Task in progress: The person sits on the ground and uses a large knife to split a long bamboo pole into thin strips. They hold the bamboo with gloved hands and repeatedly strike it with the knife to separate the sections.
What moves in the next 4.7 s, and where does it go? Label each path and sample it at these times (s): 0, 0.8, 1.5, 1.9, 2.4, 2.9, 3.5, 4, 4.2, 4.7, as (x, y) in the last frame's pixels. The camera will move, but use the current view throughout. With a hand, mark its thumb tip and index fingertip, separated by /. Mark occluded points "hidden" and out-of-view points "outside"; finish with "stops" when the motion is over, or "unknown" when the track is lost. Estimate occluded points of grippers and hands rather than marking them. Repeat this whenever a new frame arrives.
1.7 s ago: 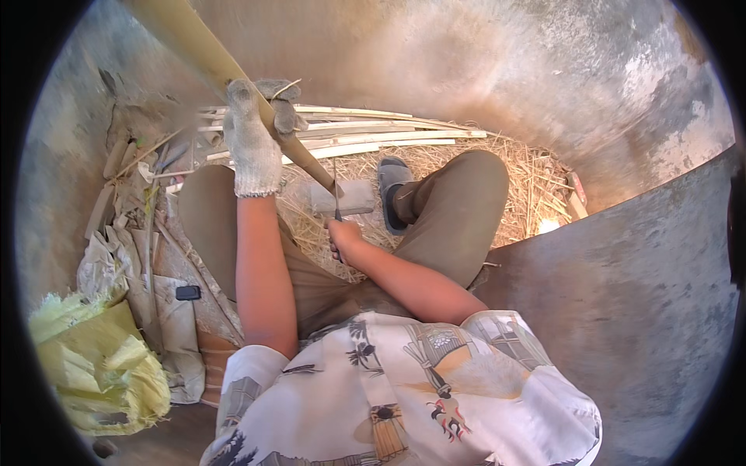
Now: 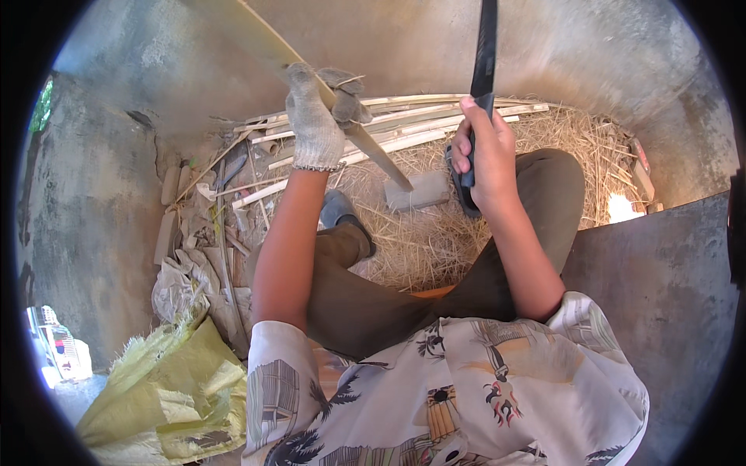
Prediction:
long bamboo strip: (301, 77) (254, 96) (250, 107) (254, 110) (257, 110) (253, 120) (258, 118) (258, 126) (262, 127) (252, 122)
large black knife: (484, 70) (412, 207) (409, 201) (412, 200) (370, 141) (408, 145) (459, 145) (421, 172) (381, 190) (382, 189)
left hand: (287, 67)/(340, 81) (245, 90)/(292, 91) (233, 103)/(256, 105) (228, 111)/(284, 102) (220, 113)/(296, 115) (216, 138)/(300, 139) (212, 139)/(301, 135) (221, 130)/(306, 126) (230, 118)/(297, 128) (220, 129)/(291, 114)
right hand: (465, 105)/(469, 126) (412, 219)/(416, 228) (410, 218)/(413, 229) (405, 216)/(414, 226) (373, 186)/(377, 200) (392, 206)/(404, 220) (396, 203)/(400, 219) (390, 211)/(396, 226) (373, 225)/(382, 237) (376, 227)/(381, 242)

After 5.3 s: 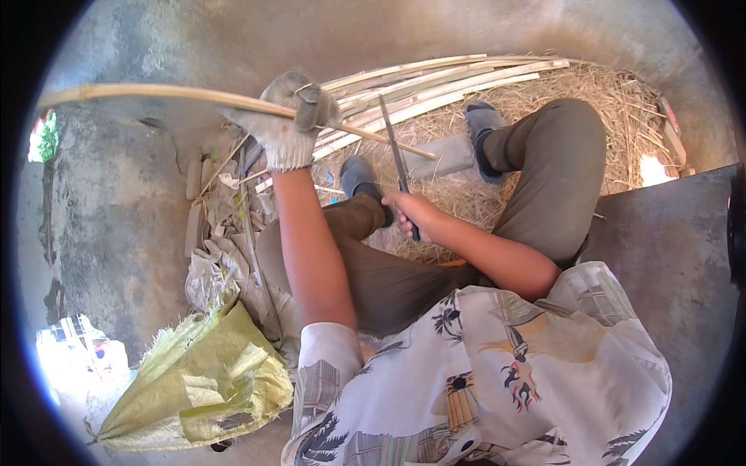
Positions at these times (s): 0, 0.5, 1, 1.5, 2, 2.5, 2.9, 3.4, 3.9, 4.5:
large black knife: (397, 157) (474, 194) (426, 147) (396, 164) (386, 164) (397, 165) (432, 173) (405, 152) (396, 151) (390, 143)
left hand: (211, 112)/(297, 86) (211, 113)/(307, 87) (210, 113)/(305, 90) (229, 115)/(299, 92) (219, 119)/(294, 103) (217, 114)/(307, 99) (216, 115)/(312, 91) (224, 106)/(303, 94) (219, 110)/(304, 89) (214, 120)/(302, 84)
right hand: (389, 196)/(399, 209) (395, 189)/(409, 207) (404, 178)/(416, 193) (383, 212)/(403, 223) (379, 215)/(400, 227) (387, 211)/(405, 220) (385, 203)/(404, 217) (388, 204)/(407, 211) (395, 179)/(407, 194) (392, 189)/(402, 202)

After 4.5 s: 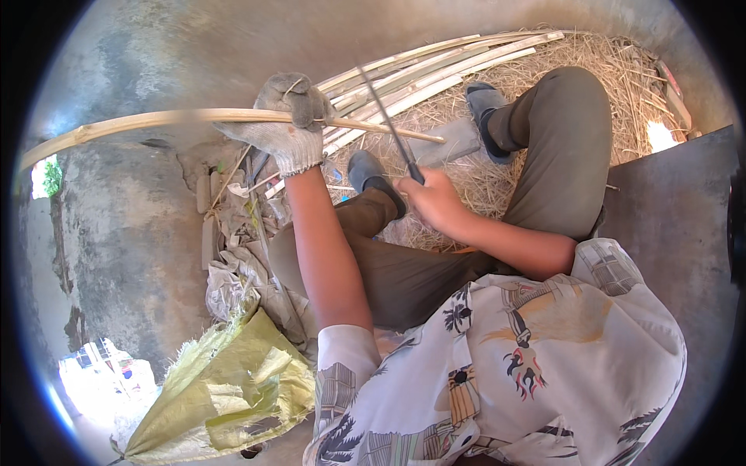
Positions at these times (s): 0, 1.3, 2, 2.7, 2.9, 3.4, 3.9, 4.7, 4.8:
long bamboo strip: (251, 115) (248, 111) (288, 88) (232, 92) (222, 102) (231, 96) (230, 89) (220, 101) (225, 96)
large black knife: (393, 130) (447, 94) (495, 129) (397, 131) (416, 130) (396, 132) (392, 135) (426, 91) (441, 124)
left hand: (211, 128)/(295, 80) (215, 122)/(293, 78) (231, 101)/(335, 57) (239, 89)/(290, 63) (239, 89)/(274, 73) (251, 77)/(280, 69) (237, 72)/(283, 63) (234, 82)/(267, 76) (232, 81)/(274, 72)
right hand: (400, 177)/(411, 189) (403, 155)/(412, 172) (421, 154)/(437, 168) (407, 179)/(423, 187) (409, 155)/(421, 168) (408, 171)/(424, 180) (404, 181)/(419, 191) (406, 160)/(423, 177) (400, 171)/(416, 186)

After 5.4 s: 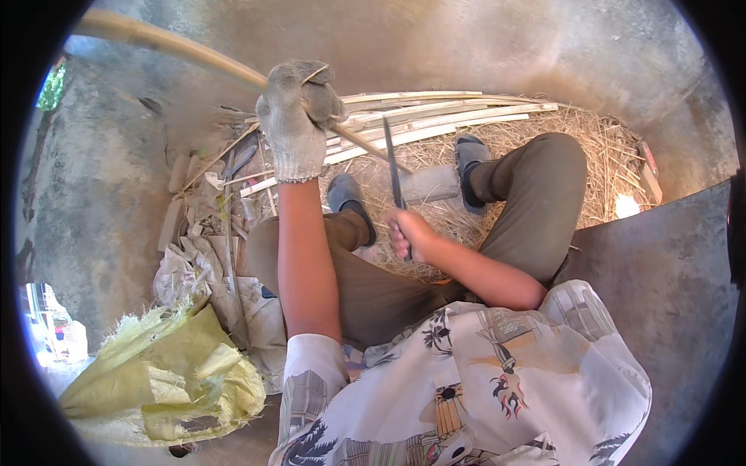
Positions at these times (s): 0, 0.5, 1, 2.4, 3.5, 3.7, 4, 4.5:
long bamboo strip: (259, 82) (266, 84) (264, 86) (341, 99) (347, 89) (343, 74) (289, 90) (315, 69)
large black knife: (394, 172) (488, 190) (408, 152) (518, 108) (405, 173) (404, 174) (387, 178) (384, 151)
left hand: (274, 68)/(319, 73) (286, 74)/(328, 77) (276, 71)/(319, 75) (305, 70)/(351, 71) (374, 83)/(383, 96) (365, 69)/(375, 82) (252, 79)/(314, 74) (312, 68)/(349, 80)
right hand: (386, 215)/(402, 226) (400, 187)/(413, 209) (398, 190)/(407, 211) (419, 149)/(423, 172) (405, 198)/(409, 209) (402, 200)/(406, 210) (386, 215)/(387, 227) (382, 191)/(385, 201)

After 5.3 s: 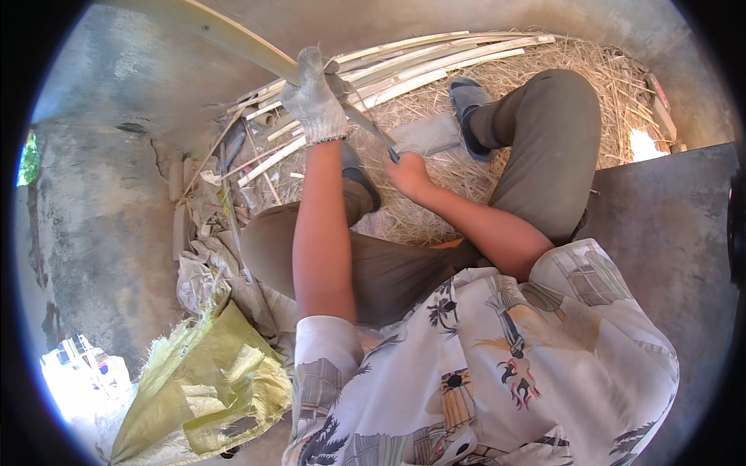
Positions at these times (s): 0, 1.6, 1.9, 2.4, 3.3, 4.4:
long bamboo strip: (284, 68) (305, 66) (296, 71) (302, 64) (310, 61) (311, 57)
large black knife: (378, 128) (382, 120) (396, 133) (394, 126) (391, 124) (385, 121)
left hand: (305, 49)/(320, 64) (341, 51)/(344, 52) (331, 51)/(340, 55) (336, 49)/(344, 52) (341, 47)/(345, 47) (353, 46)/(351, 44)
right hand: (385, 159)/(395, 171) (388, 148)/(395, 162) (396, 159)/(403, 171) (395, 156)/(400, 167) (393, 146)/(400, 161) (394, 154)/(400, 160)

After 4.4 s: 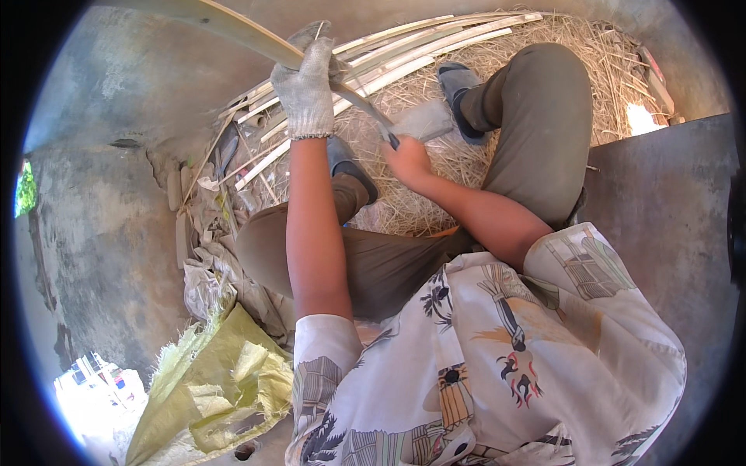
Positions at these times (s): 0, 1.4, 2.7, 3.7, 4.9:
long bamboo strip: (287, 55) (260, 86) (268, 69) (289, 54) (263, 72)
large black knife: (373, 111) (375, 93) (408, 113) (392, 55) (412, 133)
left hand: (327, 39)/(327, 37) (286, 53)/(291, 54) (320, 46)/(323, 46) (333, 38)/(333, 41) (299, 45)/(305, 52)
right hand: (385, 143)/(392, 149) (380, 126)/(388, 139) (406, 134)/(411, 148) (384, 104)/(388, 122) (413, 157)/(420, 164)

